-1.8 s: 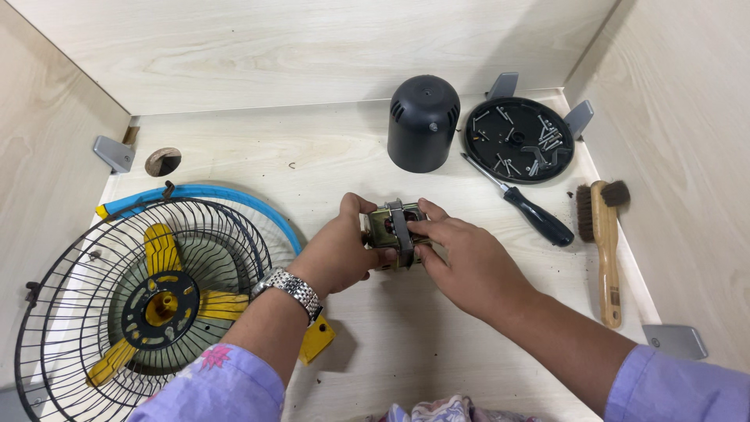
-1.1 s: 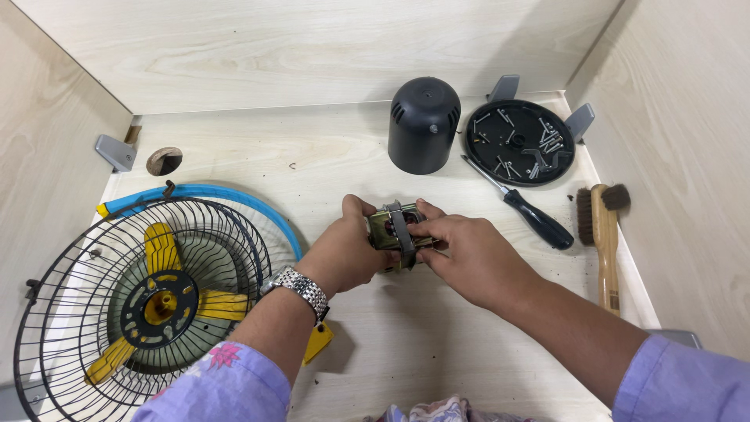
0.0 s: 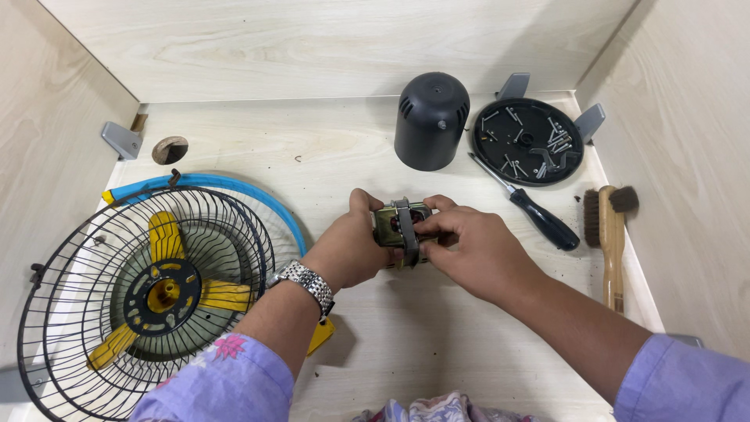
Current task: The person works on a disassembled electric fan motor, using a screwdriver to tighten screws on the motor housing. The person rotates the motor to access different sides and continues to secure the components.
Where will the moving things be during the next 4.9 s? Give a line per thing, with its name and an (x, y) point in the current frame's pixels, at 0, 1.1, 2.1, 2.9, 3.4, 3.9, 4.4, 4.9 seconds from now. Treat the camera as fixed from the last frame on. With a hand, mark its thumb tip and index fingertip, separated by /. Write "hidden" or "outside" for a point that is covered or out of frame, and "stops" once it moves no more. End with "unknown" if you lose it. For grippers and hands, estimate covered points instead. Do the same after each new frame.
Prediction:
right hand: (424, 245)/(418, 229) (431, 253)/(422, 239) (422, 257)/(417, 240) (431, 247)/(423, 245) (431, 249)/(421, 245) (423, 258)/(418, 248) (422, 263)/(423, 244) (427, 249)/(418, 241)

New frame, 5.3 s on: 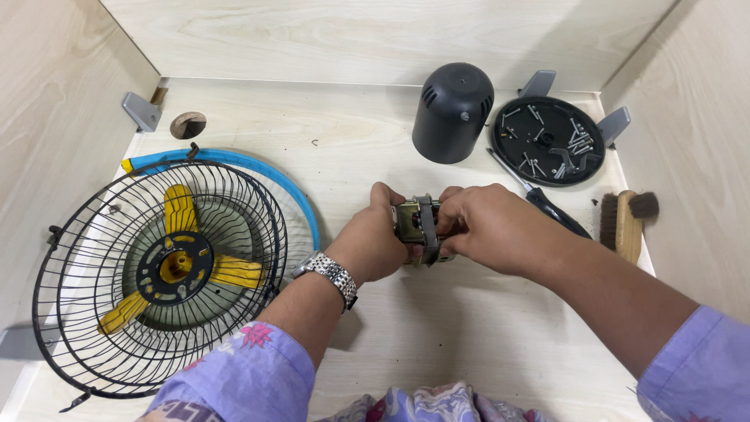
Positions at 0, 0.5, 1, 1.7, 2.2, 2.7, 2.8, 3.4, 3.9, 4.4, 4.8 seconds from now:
metal fan motor: (425, 230) (426, 229) (428, 222) (427, 223) (428, 224) (427, 221) (426, 220) (427, 217) stops
left hand: (417, 255)/(394, 204) (424, 252)/(395, 201) (428, 241)/(400, 237) (431, 245)/(415, 254) (429, 244)/(412, 254) (427, 242)/(411, 253) (428, 241)/(412, 252) (427, 237)/(412, 247) stops
right hand: (441, 253)/(440, 239) (448, 240)/(438, 233) (452, 253)/(454, 238) (448, 255)/(450, 242) (448, 255)/(449, 242) (448, 256)/(449, 238) (447, 252)/(449, 238) (446, 245)/(447, 230) (444, 245)/(444, 227) (444, 233)/(451, 230) (442, 246)/(444, 231)

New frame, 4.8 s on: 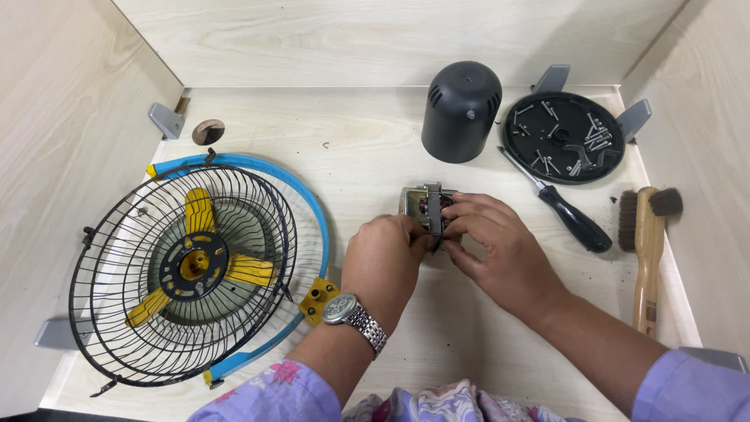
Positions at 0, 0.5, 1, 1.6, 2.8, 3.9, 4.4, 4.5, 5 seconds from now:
left hand: (428, 239)/(419, 245) (430, 238)/(419, 244) (428, 238)/(419, 244) (429, 238)/(418, 245) (419, 240)/(436, 181) (423, 237)/(432, 192) (436, 232)/(410, 179) (440, 235)/(410, 178) (444, 217)/(420, 192)
right hand: (447, 249)/(449, 233) (449, 248)/(448, 228) (449, 244)/(449, 227) (447, 247)/(450, 234) (450, 239)/(451, 219) (454, 250)/(455, 236) (456, 249)/(458, 235) (477, 231)/(479, 219) (542, 216)/(553, 192)

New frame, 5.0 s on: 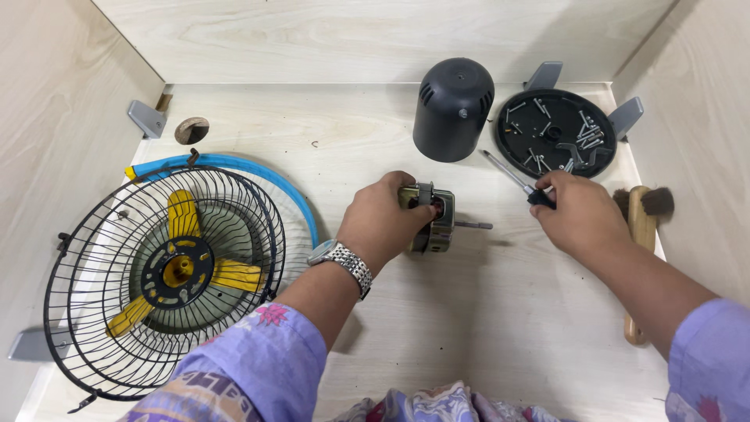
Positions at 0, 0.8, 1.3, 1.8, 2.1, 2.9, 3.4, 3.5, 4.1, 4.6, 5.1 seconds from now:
black-handled screwdriver: (538, 197) (516, 218) (514, 218) (513, 218) (513, 218) (514, 217) (510, 219) stops
left hand: (434, 210)/(409, 186) (417, 212)/(406, 182) (416, 213)/(405, 182) (416, 213)/(405, 183) (416, 213)/(404, 183) (415, 213)/(404, 183) (413, 214)/(387, 175) (417, 213)/(401, 185) (415, 212)/(402, 186) (413, 211)/(405, 181) (414, 213)/(385, 180)
right hand: (532, 209)/(542, 184) (514, 230)/(497, 209) (510, 228)/(494, 209) (521, 230)/(498, 213) (519, 229)/(496, 212) (519, 227)/(494, 209) (510, 240)/(523, 211) (509, 243)/(521, 218) (505, 234)/(516, 214) (497, 224)/(505, 206) (509, 229)/(511, 220)

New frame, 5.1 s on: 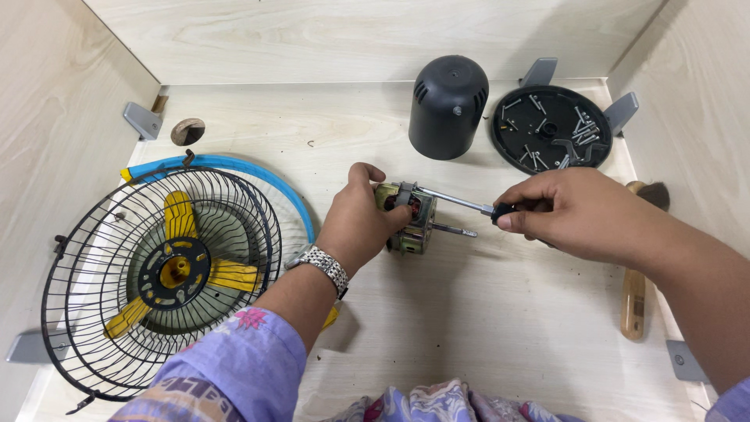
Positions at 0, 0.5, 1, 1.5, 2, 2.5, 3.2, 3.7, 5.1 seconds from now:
metal fan motor: (407, 218) (400, 220) (402, 225) (398, 230) (397, 232) (396, 231) (392, 233) (396, 235) (400, 221)
left hand: (407, 212)/(378, 179) (395, 180)/(397, 183) (400, 184)/(382, 187) (394, 193)/(380, 191) (387, 199)/(372, 198) (387, 199)/(377, 194) (379, 181)/(373, 182) (418, 273)/(351, 221) (412, 257)/(375, 189)
right hand: (501, 226)/(504, 218) (494, 224)/(501, 216) (504, 227)/(506, 220) (492, 228)/(498, 218) (494, 231)/(497, 220) (490, 232)/(495, 222) (498, 240)/(503, 228) (496, 240)/(502, 219) (422, 245)/(427, 203)

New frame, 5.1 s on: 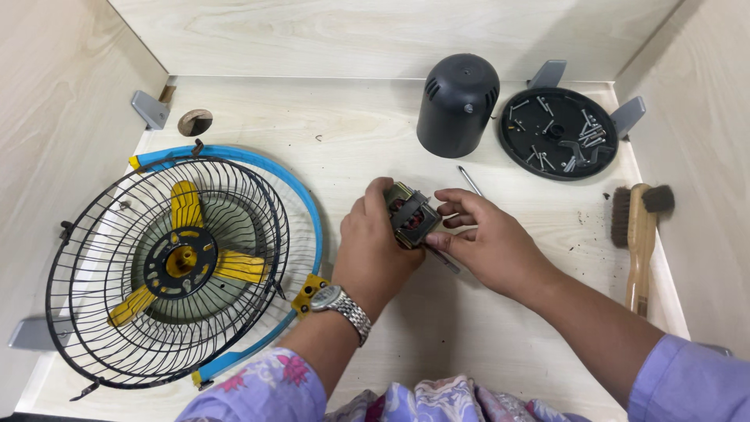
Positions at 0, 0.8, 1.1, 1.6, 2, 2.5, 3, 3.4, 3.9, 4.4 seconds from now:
metal fan motor: (410, 215) (417, 167) (428, 177) (440, 179) (438, 185) (446, 191) (454, 193) (458, 186) (461, 178) (455, 184)
left hand: (422, 251)/(387, 182) (383, 131)/(410, 155) (400, 131)/(428, 181) (410, 189)/(396, 147) (412, 194)/(393, 180) (421, 200)/(408, 178) (411, 184)/(411, 181) (427, 177)/(412, 186) (415, 174)/(404, 177) (425, 192)/(407, 168)
right hand: (432, 239)/(438, 198) (426, 198)/(446, 126) (430, 183)/(434, 147) (455, 169)/(435, 182) (460, 170)/(437, 192) (462, 177)/(443, 196) (463, 177)/(455, 175) (461, 176)/(463, 161) (467, 167)/(465, 153) (479, 160)/(454, 187)

